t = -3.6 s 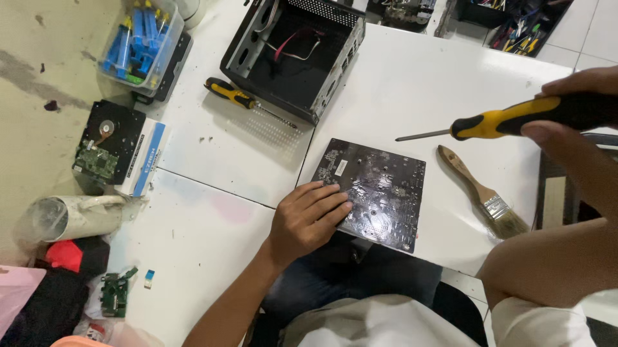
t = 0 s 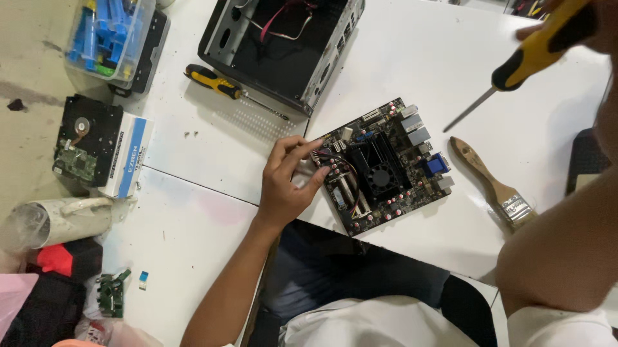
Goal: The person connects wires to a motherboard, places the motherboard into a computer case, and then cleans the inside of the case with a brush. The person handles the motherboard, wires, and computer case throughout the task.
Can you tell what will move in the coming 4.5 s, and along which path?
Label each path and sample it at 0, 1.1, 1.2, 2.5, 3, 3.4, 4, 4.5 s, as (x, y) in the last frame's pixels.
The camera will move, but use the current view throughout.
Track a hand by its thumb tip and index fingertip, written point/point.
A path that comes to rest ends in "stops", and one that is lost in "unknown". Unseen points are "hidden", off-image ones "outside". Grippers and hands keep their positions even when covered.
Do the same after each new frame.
black motherboard with fan: (380, 168) (371, 176) (370, 177) (361, 178) (364, 177) (369, 173) (373, 167) (375, 167)
yellow and black Phillips screwdriver: (526, 60) hidden hidden (417, 110) hidden hidden hidden hidden
left hand: (327, 166)/(321, 146) (319, 169)/(317, 146) (319, 169)/(317, 147) (320, 171)/(310, 154) (319, 172)/(314, 157) (324, 172)/(316, 161) stops
right hand: outside/(526, 15) (334, 160)/(328, 147) (328, 159)/(321, 152) (324, 115)/(319, 106) (340, 104)/(339, 95) (348, 102)/(347, 94) (381, 91)/(375, 89) (380, 100)/(375, 99)

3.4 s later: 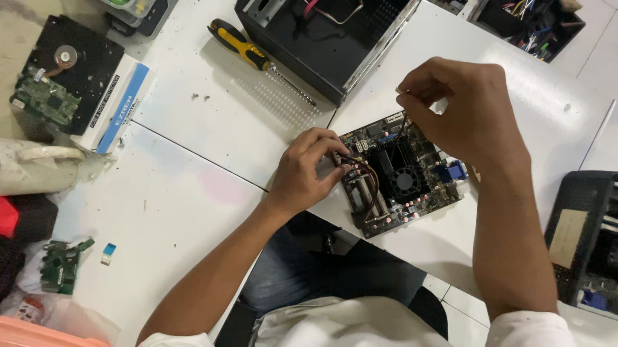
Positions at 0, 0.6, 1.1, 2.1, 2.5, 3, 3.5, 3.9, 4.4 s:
right hand: (402, 99)/(404, 91) (429, 97)/(422, 93) (419, 106)/(413, 103) (427, 118)/(410, 114) (421, 117)/(410, 115) (418, 118)/(409, 119) (422, 120)/(410, 121) stops

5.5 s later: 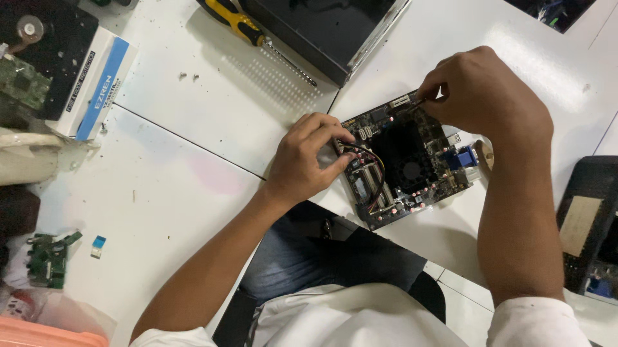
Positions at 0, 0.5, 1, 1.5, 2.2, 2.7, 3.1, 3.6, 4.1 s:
right hand: (434, 102)/(424, 103) (433, 105)/(426, 105) (434, 105)/(426, 106) (430, 108)/(425, 106) (429, 107)/(423, 109) (429, 108)/(422, 109) (435, 105)/(430, 72) (381, 152)/(396, 142) (389, 154)/(405, 160)

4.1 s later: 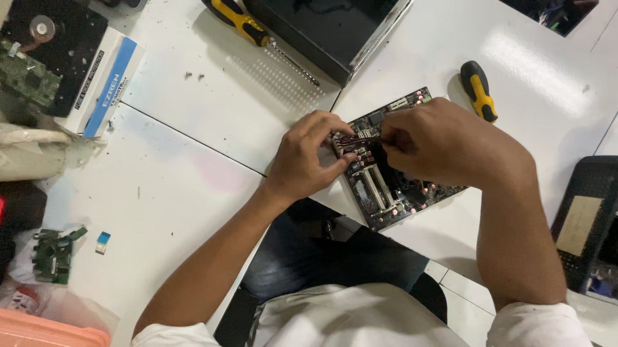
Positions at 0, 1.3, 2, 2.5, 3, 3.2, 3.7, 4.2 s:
black motherboard with fan: (403, 160) (404, 161) (397, 170) (395, 162) (382, 177) (400, 174) (397, 180) (396, 177)
open black computer case: (326, 18) (326, 18) (326, 18) (326, 18) (326, 18) outside outside outside
left hand: (353, 152)/(350, 136) (340, 149)/(352, 167) (336, 156)/(350, 166) (331, 146)/(344, 158) (308, 54)/(313, 23) (329, 76)/(333, 49) outside outside
right hand: (390, 151)/(407, 157) (443, 104)/(437, 69) (452, 104)/(450, 68) (437, 128)/(440, 103) (435, 172)/(448, 145) (450, 174)/(466, 151) (454, 176)/(471, 158) (454, 169)/(471, 152)

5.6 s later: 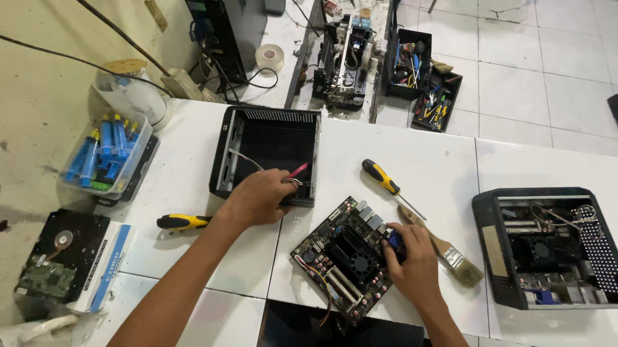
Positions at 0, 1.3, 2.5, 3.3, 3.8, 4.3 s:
yellow and black long-shaft screwdriver: (200, 222) (200, 222) (200, 222) (204, 227) (198, 176) (208, 183)
open black computer case: (267, 156) (276, 129) (308, 155) (303, 166) stops
red SATA cable: (298, 171) hidden (347, 170) (290, 186) stops
left hand: (287, 209)/(293, 191) (285, 154)/(269, 115) (336, 195)/(339, 188) (227, 230)/(231, 226) (209, 178)/(232, 184) (219, 182)/(228, 188)
right hand: (384, 244)/(388, 226) (393, 248)/(393, 232) (412, 205)/(413, 197) (404, 209)/(411, 200) (407, 209)/(411, 200) (399, 213)/(406, 202)

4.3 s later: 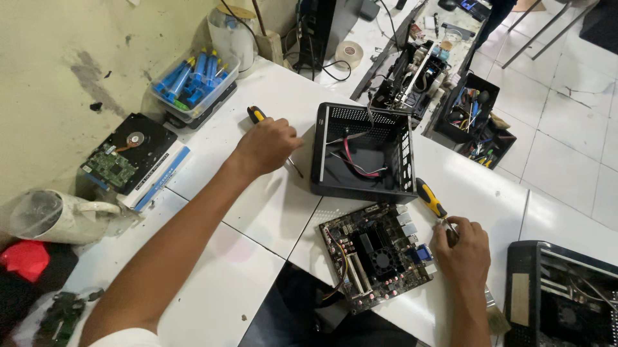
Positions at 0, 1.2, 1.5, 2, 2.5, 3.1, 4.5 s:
black motherboard with fan: (375, 256) (375, 256) (375, 256) (375, 256) (376, 255) (401, 270) (369, 163)
red SATA cable: (352, 164) (380, 162) (393, 169) (464, 176) (477, 234) stops
left hand: (284, 140)/(289, 150) (374, 128)/(380, 136) (378, 139)/(382, 149) (383, 191)/(375, 184) (375, 200)/(371, 186) (372, 205)/(370, 192) (314, 124)/(323, 137)
right hand: (438, 229)/(447, 222) (441, 225)/(462, 214) (379, 180)/(401, 146) (470, 191)/(464, 183) (407, 249)/(418, 226) (436, 259)/(437, 235) (414, 150)/(425, 127)

